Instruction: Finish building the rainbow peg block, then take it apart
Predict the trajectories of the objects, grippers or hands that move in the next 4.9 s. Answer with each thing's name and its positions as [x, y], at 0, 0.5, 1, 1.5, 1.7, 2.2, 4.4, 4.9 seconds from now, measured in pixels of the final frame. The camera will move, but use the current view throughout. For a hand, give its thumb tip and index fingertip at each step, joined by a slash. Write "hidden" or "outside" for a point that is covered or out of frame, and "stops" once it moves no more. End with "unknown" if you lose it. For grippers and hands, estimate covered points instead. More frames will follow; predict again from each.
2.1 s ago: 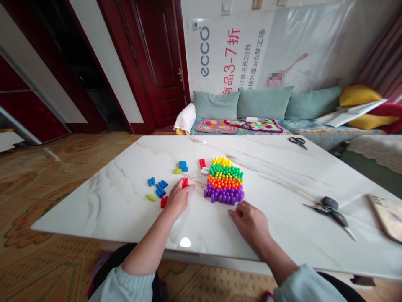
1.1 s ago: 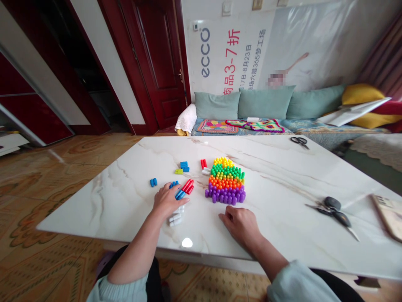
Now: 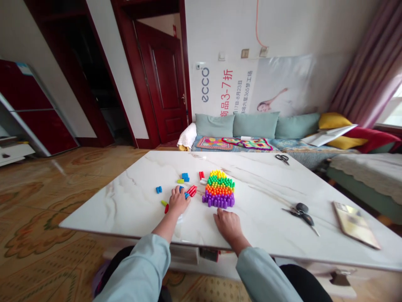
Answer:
left hand: [188, 196]/[185, 192] [185, 196]/[185, 192] [183, 195]/[185, 195] [183, 195]/[185, 194] [183, 195]/[184, 194] [182, 192]/[184, 192] [220, 203]/[206, 187] [219, 198]/[208, 184]
right hand: [217, 213]/[219, 215] [217, 213]/[220, 215] [216, 213]/[221, 215] [216, 214]/[223, 217] [216, 214]/[223, 218] [225, 217]/[229, 221] [224, 204]/[234, 203] [224, 201]/[234, 197]

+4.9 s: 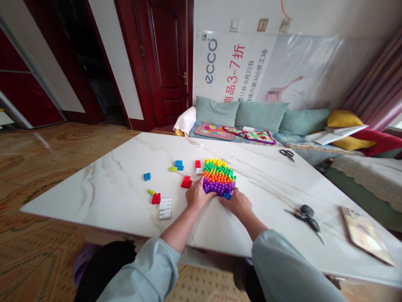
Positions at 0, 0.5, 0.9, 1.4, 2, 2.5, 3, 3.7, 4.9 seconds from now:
blue peg brick: [227, 196] [234, 195] [223, 201] [205, 194] stops
blue peg brick: hidden [196, 196] [198, 197] [190, 193] [200, 196] [210, 187] [211, 197] stops
blue peg brick: hidden hidden hidden [189, 201] [196, 205] [196, 204] [194, 205] hidden [217, 193]
left hand: [216, 193]/[204, 176] [201, 195]/[201, 192] [203, 196]/[205, 193] [187, 181]/[191, 184] [199, 185]/[201, 184] [198, 185]/[201, 186] [194, 183]/[198, 190] [197, 185]/[201, 192] [200, 187]/[203, 192]
right hand: [221, 197]/[232, 193] [238, 200]/[237, 199] [232, 200]/[227, 199] [212, 192]/[209, 190] [201, 199]/[201, 195] [212, 190]/[211, 189] [216, 197]/[212, 196] [206, 204]/[206, 202] [215, 196]/[214, 193]

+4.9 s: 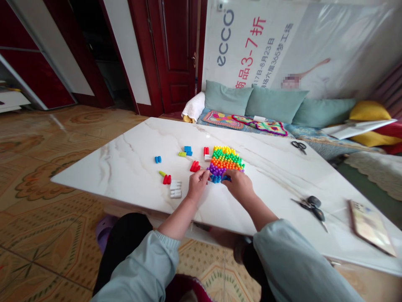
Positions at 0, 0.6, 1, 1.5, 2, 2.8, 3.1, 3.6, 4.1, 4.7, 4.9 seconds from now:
blue peg brick: [187, 148] [187, 148] [187, 148] [187, 148] [193, 153] [208, 165] [221, 177] [244, 180] [237, 180] [232, 182] [234, 182]
blue peg brick: [189, 154] [189, 154] [189, 154] [189, 154] [194, 154] [201, 172] [206, 183] stops
left hand: [209, 171]/[211, 176] [207, 170]/[209, 175] [207, 170]/[210, 175] [186, 154]/[190, 143] [192, 159]/[195, 153] [207, 168]/[200, 164] [218, 180]/[213, 175] [217, 180]/[215, 179] [216, 180]/[215, 180] [217, 181]/[216, 180] [214, 177]/[216, 179]
right hand: [224, 181]/[223, 178] [227, 185]/[227, 184] [220, 195]/[220, 189] [212, 206]/[211, 200] [206, 211]/[203, 202] [211, 179]/[213, 174] [216, 179]/[215, 178] [248, 182]/[243, 180] [244, 181]/[241, 179] [232, 188]/[227, 183] [233, 186]/[230, 185]

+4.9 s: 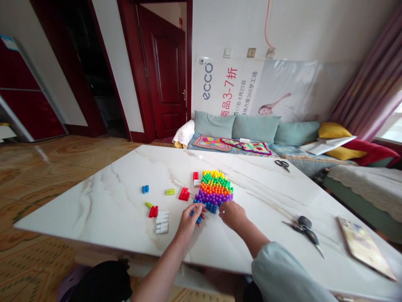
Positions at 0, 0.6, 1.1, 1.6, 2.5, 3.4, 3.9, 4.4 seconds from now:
blue peg brick: [195, 216] [201, 216] [211, 206] [221, 210] [218, 209] stops
blue peg brick: [145, 189] [145, 189] [145, 189] [145, 189] hidden hidden [229, 196] [231, 208]
left hand: [201, 205]/[205, 207] [195, 204]/[205, 202] [197, 205]/[207, 207] [196, 204]/[207, 207] [157, 189]/[158, 183] [207, 207]/[210, 216] [193, 200]/[202, 208] [197, 202]/[204, 211]
right hand: [223, 213]/[220, 212] [202, 220]/[197, 211] [216, 208]/[214, 208] [228, 209]/[224, 207] [221, 220]/[221, 217] [207, 215]/[201, 209] [232, 201]/[229, 196] [235, 212]/[231, 209]

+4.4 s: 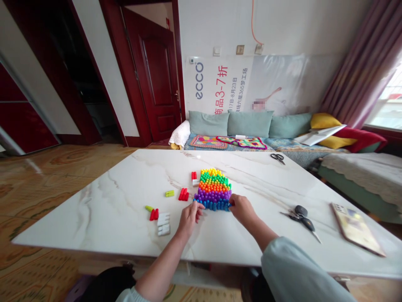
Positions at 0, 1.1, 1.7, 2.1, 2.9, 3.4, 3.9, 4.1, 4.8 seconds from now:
red peg brick: [154, 215] [156, 216] [195, 213] [200, 213] [202, 213] [201, 208] stops
red peg brick: [182, 194] [182, 194] [182, 194] [182, 194] [182, 194] [182, 194] [185, 194] [184, 194] [189, 207]
red peg brick: [186, 196] [186, 196] [186, 196] [186, 196] [186, 196] [186, 196] [190, 200] [192, 201] [199, 207]
wide white peg brick: [164, 219] [164, 219] [164, 220] [165, 218] [161, 209] [159, 204] stops
small white peg brick: [163, 230] [163, 230] [163, 232] [148, 224] stops
left hand: [196, 201]/[204, 210] [155, 219]/[164, 212] [191, 210]/[191, 205] [197, 213]/[198, 210] [182, 199]/[182, 199] [180, 201]/[184, 200] [186, 203]/[192, 197] [184, 202]/[189, 200] [190, 208]/[188, 203]
right hand: [234, 208]/[230, 205] [225, 221]/[224, 218] [206, 216]/[205, 206] [206, 213]/[204, 212] [208, 210]/[206, 210] [204, 226]/[200, 220] [204, 229]/[201, 222] [204, 229]/[201, 223] [198, 208]/[196, 208]

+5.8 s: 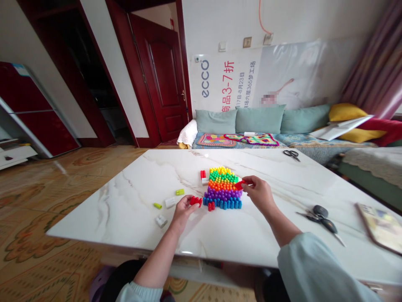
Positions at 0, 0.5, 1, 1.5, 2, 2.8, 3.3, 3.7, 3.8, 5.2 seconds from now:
red peg brick: [196, 201] [198, 201] [201, 204] [203, 205] [206, 211] [216, 209] [220, 205] [220, 205] [220, 205] hidden
red peg brick: [239, 185] [237, 187] [243, 202] [249, 209] stops
red peg brick: [203, 174] [203, 174] [203, 174] [203, 174] [203, 174] [203, 174] [203, 174] [202, 173] [202, 173] [187, 188]
left hand: [198, 204]/[194, 198] [201, 205]/[196, 200] [202, 206]/[200, 202] [204, 208]/[201, 203] [209, 215]/[205, 210] [203, 204]/[204, 207] [196, 184]/[201, 178] [199, 183]/[205, 176] unknown
right hand: [243, 184]/[242, 181] [241, 186]/[239, 183] [248, 200]/[242, 197] [253, 207]/[249, 203] [211, 212]/[207, 210] [221, 211]/[219, 212] [224, 221]/[221, 219] [222, 223]/[219, 219] [221, 222]/[219, 218] [224, 203]/[228, 207]

